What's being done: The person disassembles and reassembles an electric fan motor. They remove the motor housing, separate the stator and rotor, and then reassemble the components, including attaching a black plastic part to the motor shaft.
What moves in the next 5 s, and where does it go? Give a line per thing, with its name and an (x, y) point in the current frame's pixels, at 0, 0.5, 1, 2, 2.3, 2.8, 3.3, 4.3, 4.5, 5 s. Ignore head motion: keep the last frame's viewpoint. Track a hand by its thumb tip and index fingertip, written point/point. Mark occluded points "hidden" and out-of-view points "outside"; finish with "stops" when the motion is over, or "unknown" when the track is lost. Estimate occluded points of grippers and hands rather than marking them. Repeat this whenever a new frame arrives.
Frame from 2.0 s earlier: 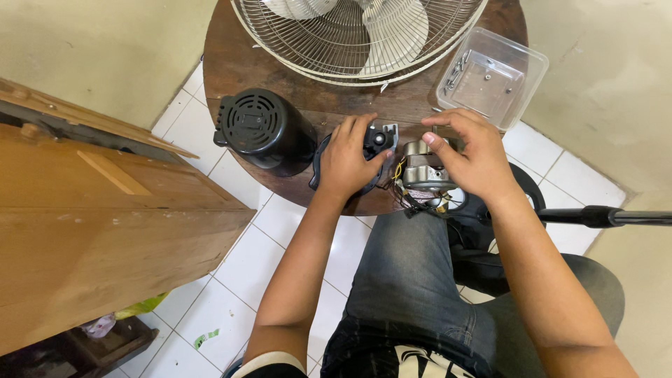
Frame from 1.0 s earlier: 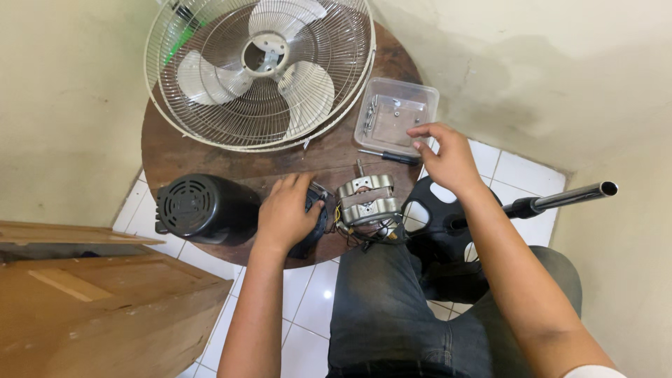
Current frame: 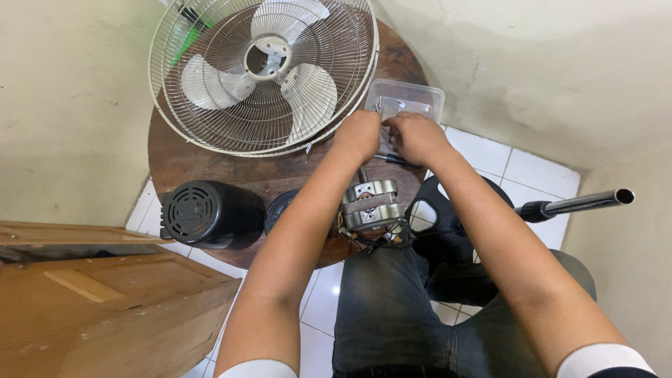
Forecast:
left hand: (368, 132)/(372, 130) (368, 132)/(373, 107) (370, 131)/(374, 113) (365, 131)/(370, 106) (366, 133)/(372, 106) (366, 132)/(376, 113) (366, 134)/(375, 122) (364, 128)/(368, 125) stops
right hand: (399, 139)/(386, 126) (394, 135)/(379, 110) (392, 138)/(387, 120) (390, 139)/(380, 103) (387, 137)/(379, 117) (408, 125)/(392, 118) (399, 139)/(380, 119) (385, 139)/(383, 129) stops

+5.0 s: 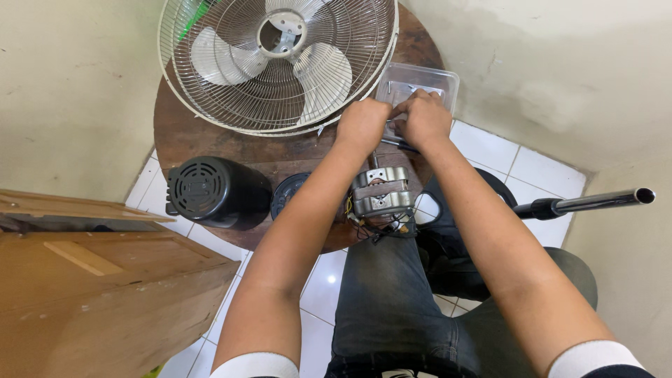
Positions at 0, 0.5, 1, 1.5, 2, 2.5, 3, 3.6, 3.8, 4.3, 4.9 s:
small metal screw: hidden hidden hidden hidden hidden hidden hidden hidden hidden (402, 106) (368, 132)
left hand: (379, 117)/(382, 118) (379, 116)/(381, 116) (377, 115)/(380, 117) (378, 113)/(380, 115) (383, 114)/(391, 113) (385, 117)/(387, 112) (378, 115)/(381, 114) (380, 114)/(381, 114) (379, 113)/(381, 112) (400, 105)/(395, 104) (362, 133)/(365, 131)
right hand: (396, 129)/(393, 118) (397, 126)/(396, 121) (403, 119)/(403, 120) (402, 124)/(402, 121) (413, 122)/(404, 115) (414, 125)/(402, 113) (412, 121)/(401, 105) (416, 128)/(399, 114) (420, 134)/(400, 113) (420, 135)/(402, 110) (403, 144)/(394, 125)

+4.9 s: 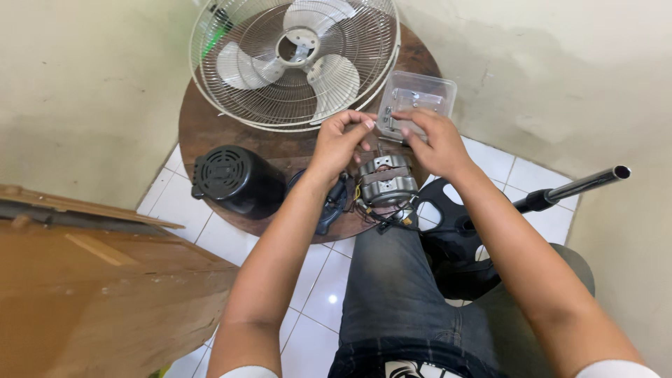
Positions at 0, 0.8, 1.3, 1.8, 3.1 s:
black plastic gearbox part: (339, 192) (339, 192) (339, 192) (339, 192) (329, 155)
silver fan motor with wires: (386, 181) (375, 207) (360, 240) stops
small metal screw: (375, 124) (359, 177) (355, 183) (329, 189) (392, 140)
left hand: (370, 124)/(372, 124) (352, 178)/(358, 173) (351, 186)/(354, 177) (326, 190)/(327, 185) (335, 187)/(314, 156)
right hand: (405, 132)/(397, 117) (377, 209)/(370, 162) (363, 197)/(360, 171) (336, 194)/(327, 185) (395, 145)/(391, 137)

